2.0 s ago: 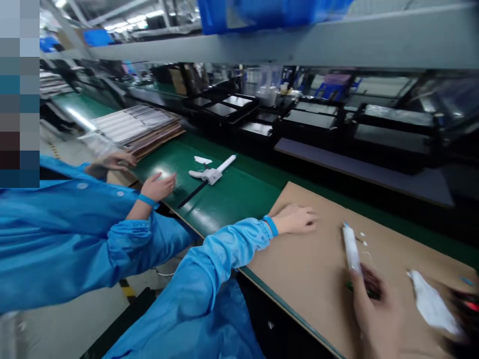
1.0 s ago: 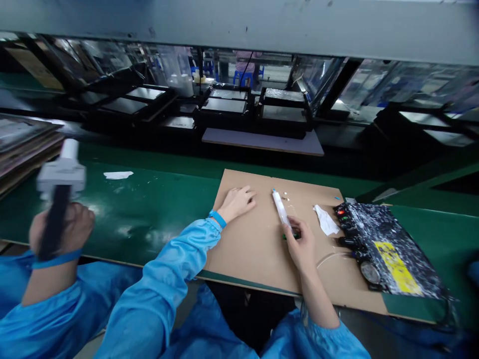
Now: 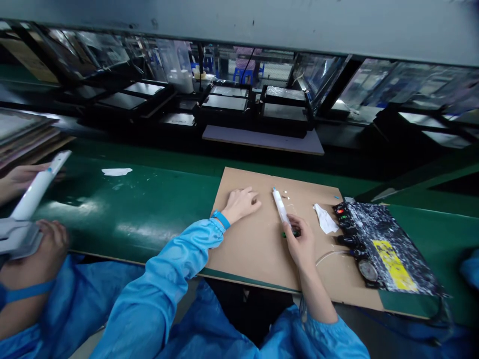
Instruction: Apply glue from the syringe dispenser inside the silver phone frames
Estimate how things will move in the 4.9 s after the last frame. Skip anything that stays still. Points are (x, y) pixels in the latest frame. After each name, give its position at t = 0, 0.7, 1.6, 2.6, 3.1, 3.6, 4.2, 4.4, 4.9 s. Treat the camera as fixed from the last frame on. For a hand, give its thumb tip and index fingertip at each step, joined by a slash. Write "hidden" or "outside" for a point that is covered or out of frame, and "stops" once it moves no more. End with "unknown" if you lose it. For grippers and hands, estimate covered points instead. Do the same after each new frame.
white glue syringe with tube: (281, 209) (280, 209) (310, 214) hidden hidden (291, 213) (284, 214) (284, 215) (284, 210)
right hand: (285, 222)/(286, 217) (285, 222)/(286, 217) (310, 230)/(312, 217) unknown

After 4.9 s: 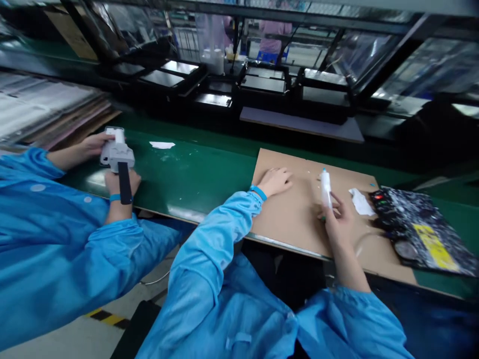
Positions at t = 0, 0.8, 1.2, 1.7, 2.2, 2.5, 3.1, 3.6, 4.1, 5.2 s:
white glue syringe with tube: (326, 191) hidden hidden (334, 198) (336, 178) (377, 185) (398, 228) (388, 231) stops
left hand: (289, 181)/(290, 177) (258, 206)/(260, 194) (259, 212)/(257, 204) (262, 200)/(257, 191) (272, 179)/(267, 177) (273, 169)/(268, 170) (261, 155)/(259, 149) (264, 159)/(262, 152) (264, 159)/(263, 153) (261, 156)/(264, 155)

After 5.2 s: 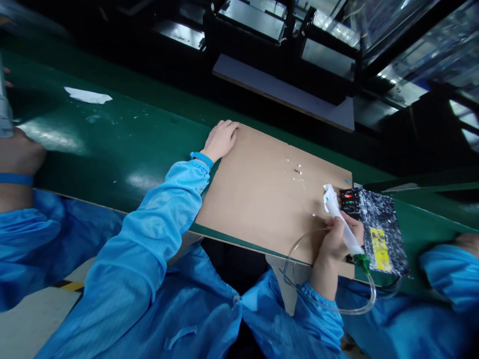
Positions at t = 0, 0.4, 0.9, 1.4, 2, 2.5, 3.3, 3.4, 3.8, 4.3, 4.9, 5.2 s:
white glue syringe with tube: (344, 227) (342, 230) (335, 233) (337, 234) (337, 234) (338, 235) (342, 225) (344, 225) (342, 227) (321, 223) (315, 222) (314, 220)
right hand: (336, 217)/(340, 214) (332, 216)/(335, 214) (324, 221)/(324, 219) (327, 221)/(325, 219) (328, 222)/(326, 220) (329, 222)/(327, 222) (335, 213)/(345, 210) (337, 214)/(346, 213) (337, 217)/(340, 219) (313, 215)/(319, 210) (311, 216)/(310, 205) (310, 216)/(308, 208)

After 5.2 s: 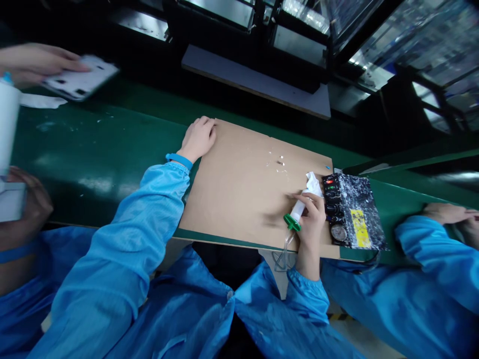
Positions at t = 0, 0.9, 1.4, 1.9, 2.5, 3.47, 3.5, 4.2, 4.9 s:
white glue syringe with tube: (299, 208) (318, 213) (323, 217) (323, 211) (295, 189) (288, 189) stops
silver phone frame: (81, 78) (160, 94) (228, 157) (260, 194) (254, 196) stops
left hand: (213, 130)/(219, 124) (177, 110)/(155, 83) (214, 168)/(205, 141) (248, 188)/(247, 167) (249, 192)/(252, 171) stops
right hand: (295, 205)/(292, 197) (306, 199)/(315, 198) (312, 201)/(318, 197) (314, 200)/(321, 197) (274, 180)/(277, 177) (264, 177)/(268, 183) stops

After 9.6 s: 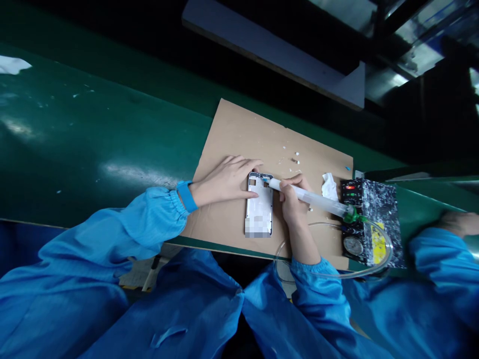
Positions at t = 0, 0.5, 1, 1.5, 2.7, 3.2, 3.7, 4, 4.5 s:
white glue syringe with tube: (308, 197) (307, 197) (307, 196) (306, 196) (307, 196) (315, 194) (321, 193) (319, 193) (361, 230)
silver phone frame: (259, 204) (258, 204) (258, 204) (258, 204) (259, 205) (261, 206) (196, 98) (160, 34) (160, 34)
left hand: (255, 194)/(264, 167) (256, 194)/(264, 167) (256, 194)/(264, 168) (256, 194)/(265, 167) (256, 194)/(264, 167) (255, 195)/(263, 167) (181, 93)/(164, 72) (186, 101)/(182, 91) (219, 130)/(217, 124)
right hand: (280, 181)/(285, 187) (279, 180)/(284, 188) (279, 179)/(283, 187) (279, 178)/(284, 186) (279, 178)/(284, 187) (294, 175)/(297, 187) (303, 174)/(301, 184) (301, 174)/(300, 183) (350, 203)/(346, 200)

